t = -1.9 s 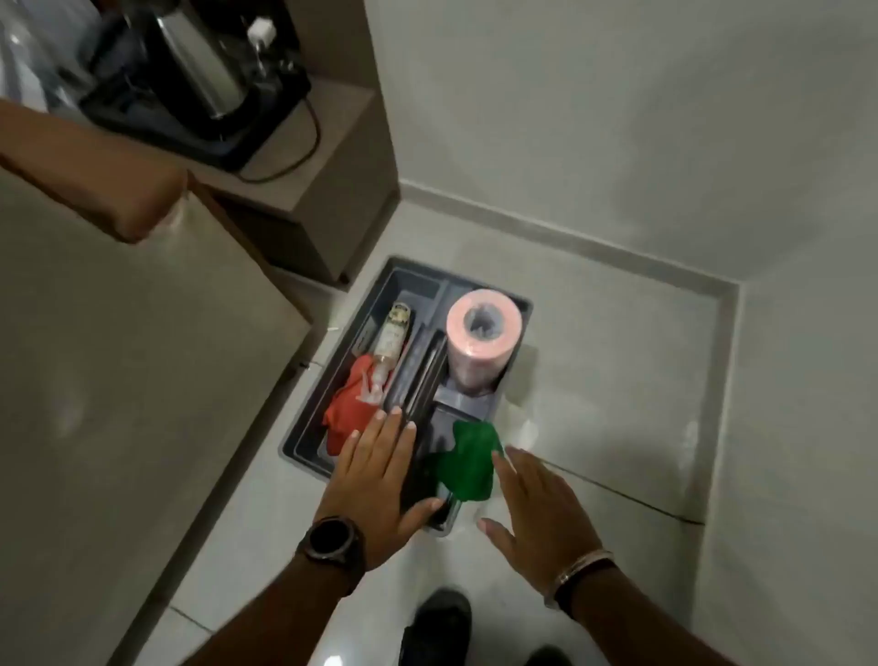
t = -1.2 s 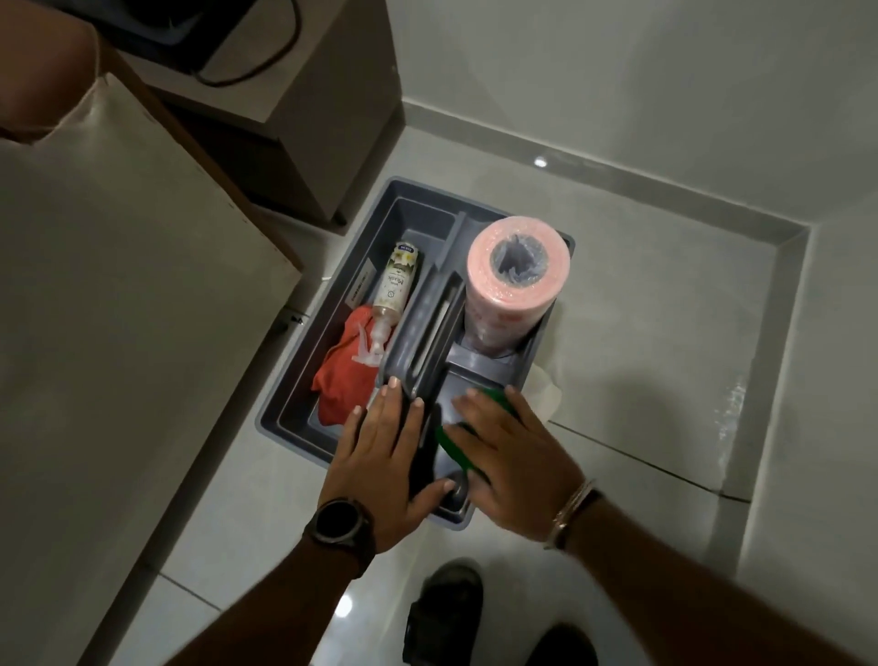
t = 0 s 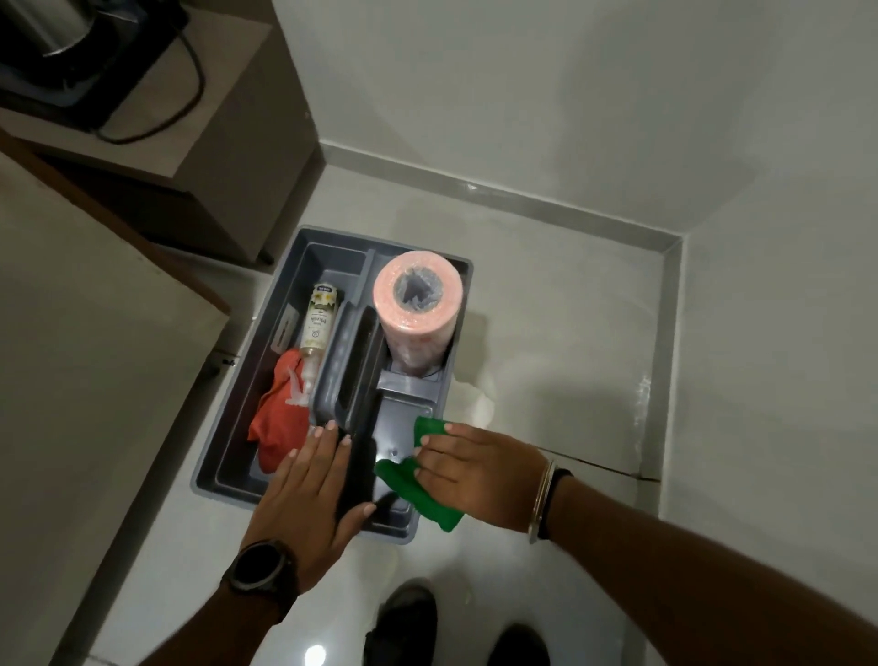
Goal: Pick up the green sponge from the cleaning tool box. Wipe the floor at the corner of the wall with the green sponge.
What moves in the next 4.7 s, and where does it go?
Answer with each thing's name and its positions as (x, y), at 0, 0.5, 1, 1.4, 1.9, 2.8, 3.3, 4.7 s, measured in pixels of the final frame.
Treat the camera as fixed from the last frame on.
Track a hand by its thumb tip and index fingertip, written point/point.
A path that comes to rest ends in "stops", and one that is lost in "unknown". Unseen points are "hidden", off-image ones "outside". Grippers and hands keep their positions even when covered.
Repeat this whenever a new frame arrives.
green sponge cloth: (420, 475) (628, 397) (643, 345) (635, 367) (627, 423) (636, 350) (619, 478) (617, 467)
left hand: (368, 498)/(345, 444) (563, 507)/(540, 455) (561, 414)/(539, 384) (552, 434)/(531, 393) stops
right hand: (448, 481)/(423, 467) (643, 425)/(630, 399) (649, 358)/(645, 347) (609, 384)/(638, 363) (602, 448)/(628, 424) (612, 365)/(634, 350) (593, 498)/(620, 476) (605, 492)/(624, 464)

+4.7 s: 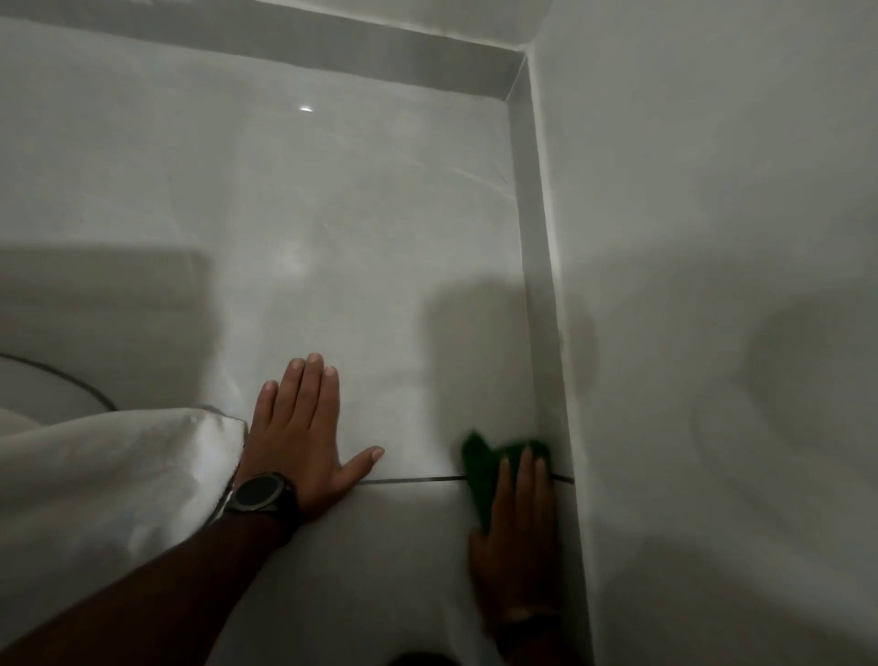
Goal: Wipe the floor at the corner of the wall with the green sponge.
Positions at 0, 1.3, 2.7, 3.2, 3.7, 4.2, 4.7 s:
green sponge cloth: (498, 471) (482, 323) (480, 297) (487, 400) (491, 428) (479, 252) (482, 485)
right hand: (489, 521)/(510, 459) (497, 343)/(502, 308) (479, 326)/(501, 299) (474, 438)/(504, 386) (463, 446)/(503, 415) (452, 276)/(485, 244) (454, 520)/(487, 468)

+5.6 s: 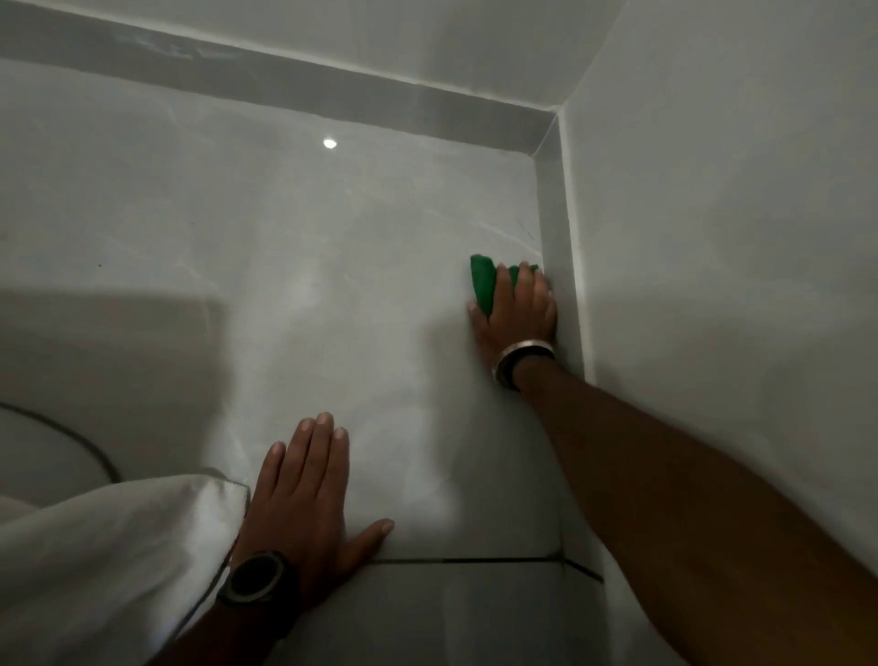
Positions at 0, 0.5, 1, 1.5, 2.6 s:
green sponge cloth: (497, 284) (507, 541) (507, 601) (499, 312) (512, 628)
right hand: (475, 305)/(502, 277) (482, 573)/(513, 519) (472, 629)/(509, 572) (478, 334)/(506, 310) (489, 658)/(515, 604)

